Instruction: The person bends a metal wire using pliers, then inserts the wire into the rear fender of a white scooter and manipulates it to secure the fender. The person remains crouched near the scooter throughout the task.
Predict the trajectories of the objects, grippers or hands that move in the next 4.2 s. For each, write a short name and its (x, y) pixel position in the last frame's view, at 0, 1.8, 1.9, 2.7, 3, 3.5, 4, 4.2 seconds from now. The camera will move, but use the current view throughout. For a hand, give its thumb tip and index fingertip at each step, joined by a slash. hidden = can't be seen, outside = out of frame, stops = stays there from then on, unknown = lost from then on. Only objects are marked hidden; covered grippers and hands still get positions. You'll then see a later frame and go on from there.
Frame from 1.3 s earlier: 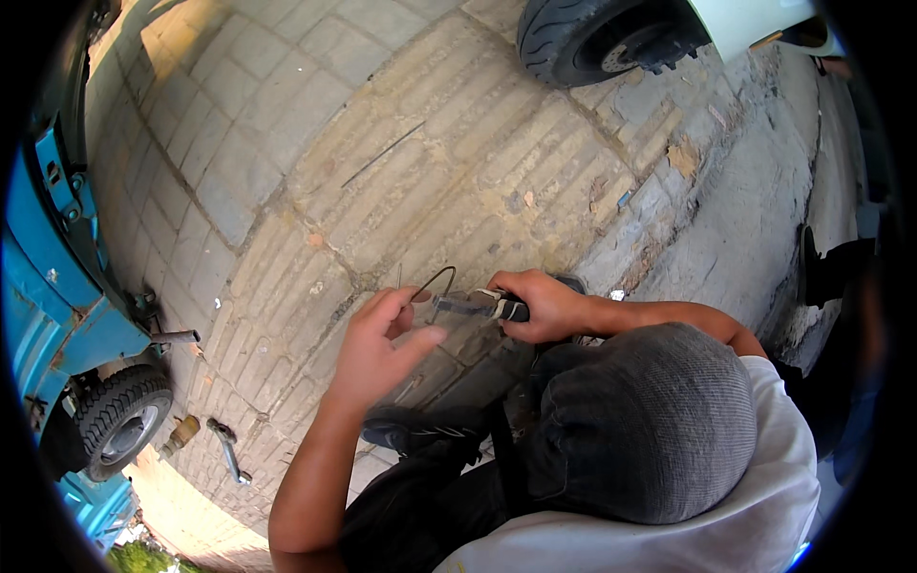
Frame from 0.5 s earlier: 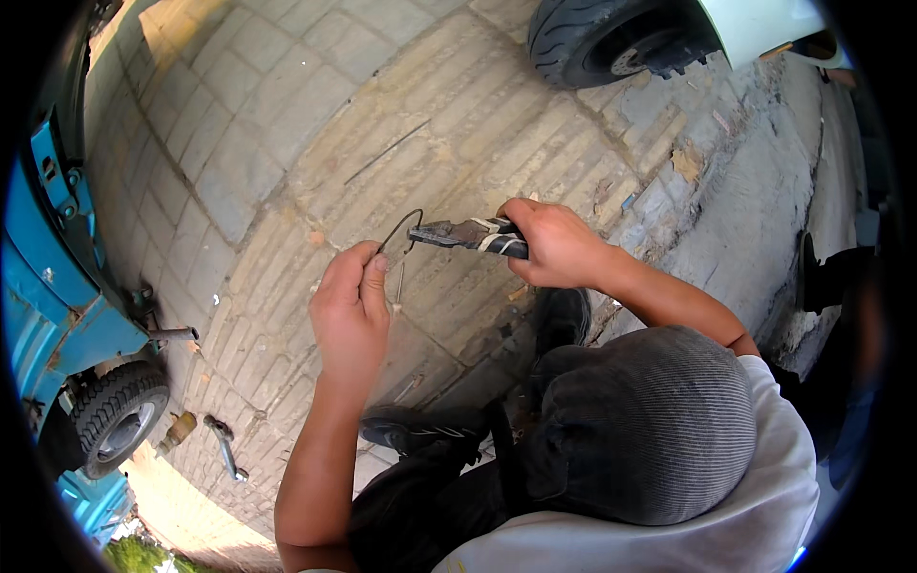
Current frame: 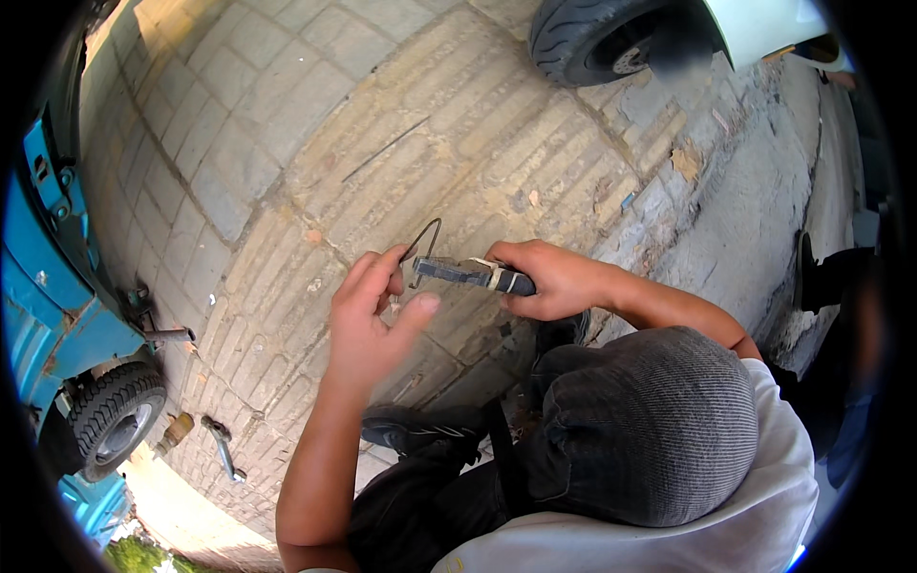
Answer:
pliers with black and cream handles: (476, 274) (480, 279) (481, 279) (480, 283) (486, 252) (481, 248) (482, 256) (482, 257)
bent metal wire: (427, 231) (436, 232) (437, 232) (418, 223) (416, 225) (436, 237) (450, 242) (453, 242)
left hand: (427, 294)/(405, 251) (447, 303)/(408, 255) (448, 302)/(409, 255) (428, 301)/(393, 242) (428, 303)/(387, 244) (435, 302)/(407, 249) (436, 300)/(413, 253) (439, 304)/(415, 259)
right hand: (509, 302)/(493, 276) (515, 297)/(497, 263) (514, 298)/(496, 261) (520, 305)/(494, 236) (526, 283)/(495, 212) (526, 280)/(495, 200) stops

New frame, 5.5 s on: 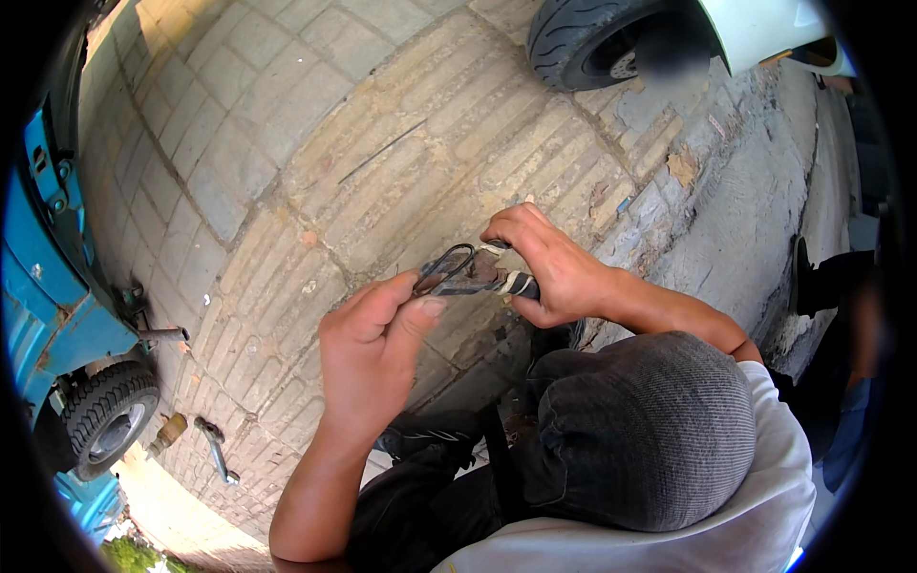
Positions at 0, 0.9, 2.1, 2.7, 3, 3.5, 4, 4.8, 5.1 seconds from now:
pliers with black and cream handles: (487, 272) (494, 278) (480, 258) (505, 241) (518, 232) stops
bent metal wire: (450, 259) (454, 274) (433, 243) (527, 203) (599, 115) (799, 91) (754, 101) hidden hidden
left hand: (429, 299)/(425, 280) (427, 307)/(419, 299) (419, 273)/(426, 269) (500, 216)/(503, 207) (578, 108)/(582, 95) (813, 60)/(819, 52) (763, 80)/(753, 76) (740, 63)/(738, 49) (743, 63)/(737, 52)
right hand: (517, 291)/(487, 234) (517, 305)/(497, 247) (520, 296)/(492, 234) (559, 233)/(545, 162) (622, 152)/(604, 145) (793, 149)/(769, 123) (755, 115)/(737, 115) (722, 76)/(719, 69) (725, 78)/(717, 69)

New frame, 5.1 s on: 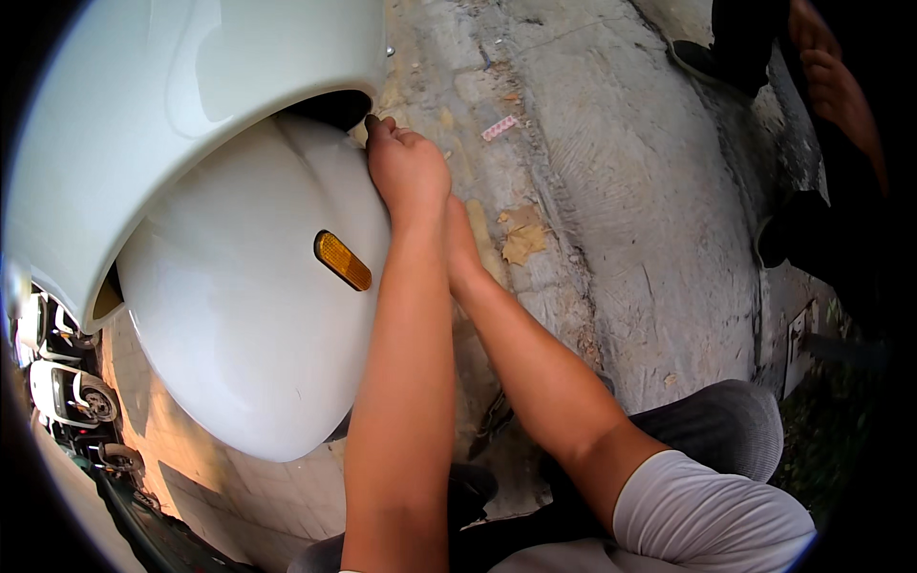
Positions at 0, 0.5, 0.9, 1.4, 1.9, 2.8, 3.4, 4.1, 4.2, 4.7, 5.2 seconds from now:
left hand: (399, 131)/(386, 116) (415, 137)/(385, 122) (414, 136)/(388, 120) (417, 135)/(386, 117) (416, 132)/(383, 115) (417, 129)/(384, 115) (423, 132)/(389, 124) (442, 131)/(392, 122) (446, 129)/(395, 120) stops
right hand: (414, 196)/(403, 189) (412, 195)/(399, 195) (412, 196)/(401, 194) (410, 197)/(401, 194) (408, 197)/(400, 194) (408, 198)/(407, 184) (421, 177)/(409, 179) (419, 178)/(410, 183) (420, 177)/(412, 181) (413, 176)/(402, 183) (410, 187)/(408, 190)

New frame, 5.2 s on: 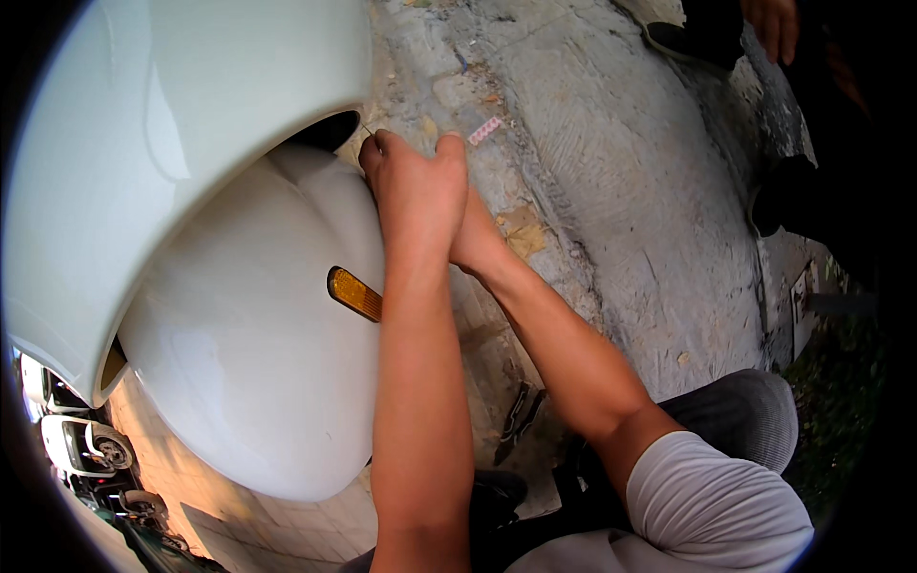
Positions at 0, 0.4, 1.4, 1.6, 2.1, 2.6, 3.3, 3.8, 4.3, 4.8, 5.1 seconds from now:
left hand: (446, 134)/(387, 136) (444, 133)/(387, 137) (386, 142)/(368, 135) (391, 155)/(375, 146) (371, 146)/(377, 137) (368, 146)/(376, 138) (367, 146)/(375, 135) (366, 142)/(372, 135) (369, 144)/(369, 136) (375, 146)/(366, 132) (367, 148)/(368, 135)
right hand: (409, 202)/(407, 205) (407, 208)/(411, 210) (409, 210)/(390, 201) (407, 202)/(398, 179) (414, 202)/(408, 185) (403, 208)/(401, 195) (415, 199)/(403, 181) (409, 206)/(402, 181) (403, 206)/(388, 188) (407, 203)/(391, 186) (409, 197)/(395, 174)

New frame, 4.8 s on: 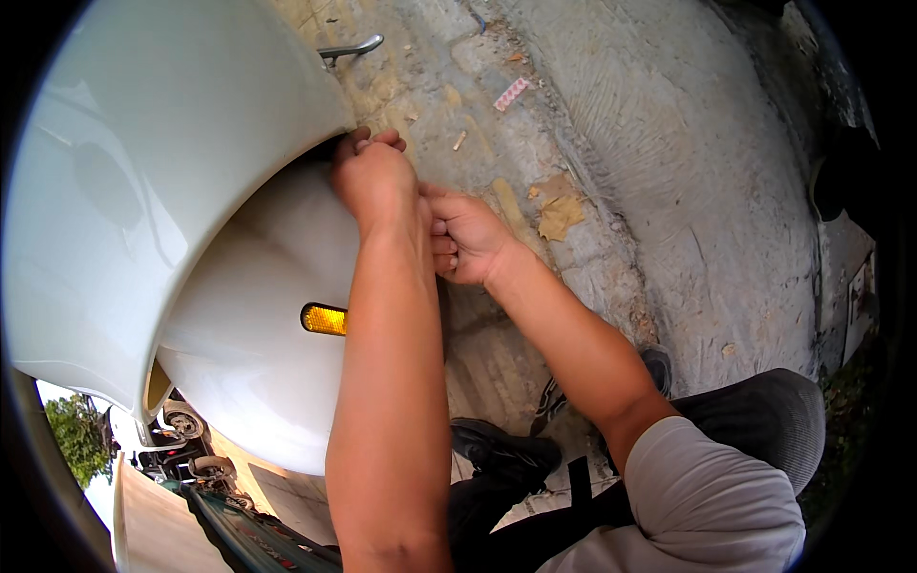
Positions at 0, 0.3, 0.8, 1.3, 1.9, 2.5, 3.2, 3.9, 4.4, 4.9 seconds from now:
right hand: (414, 197)/(394, 182) (412, 192)/(394, 171) (415, 197)/(400, 167) (412, 193)/(402, 161) (423, 229)/(419, 196) (424, 212)/(418, 195) (424, 210)/(422, 211) (420, 205)/(420, 195) (421, 216)/(426, 208) (416, 198)/(425, 217)

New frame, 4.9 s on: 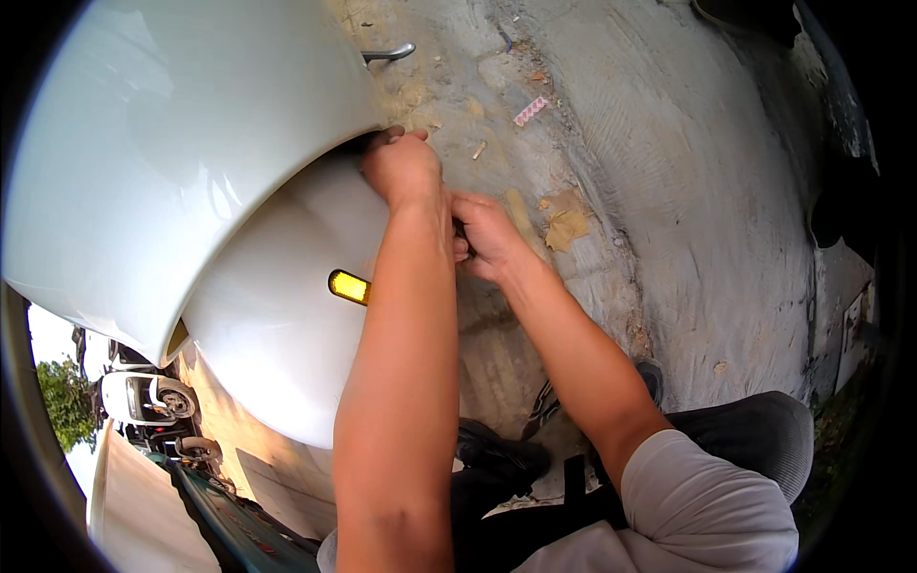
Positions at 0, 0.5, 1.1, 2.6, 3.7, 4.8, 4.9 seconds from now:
left hand: (402, 141)/(405, 130) (422, 137)/(415, 131) (419, 135)/(417, 126) (418, 131)/(417, 120) (392, 110)/(398, 128) (447, 197)/(445, 194) (451, 197)/(450, 193)
right hand: (439, 195)/(446, 213) (452, 203)/(446, 212) (459, 197)/(456, 204) (464, 196)/(453, 205) (449, 202)/(447, 189) (460, 210)/(458, 210) (458, 206)/(457, 209)

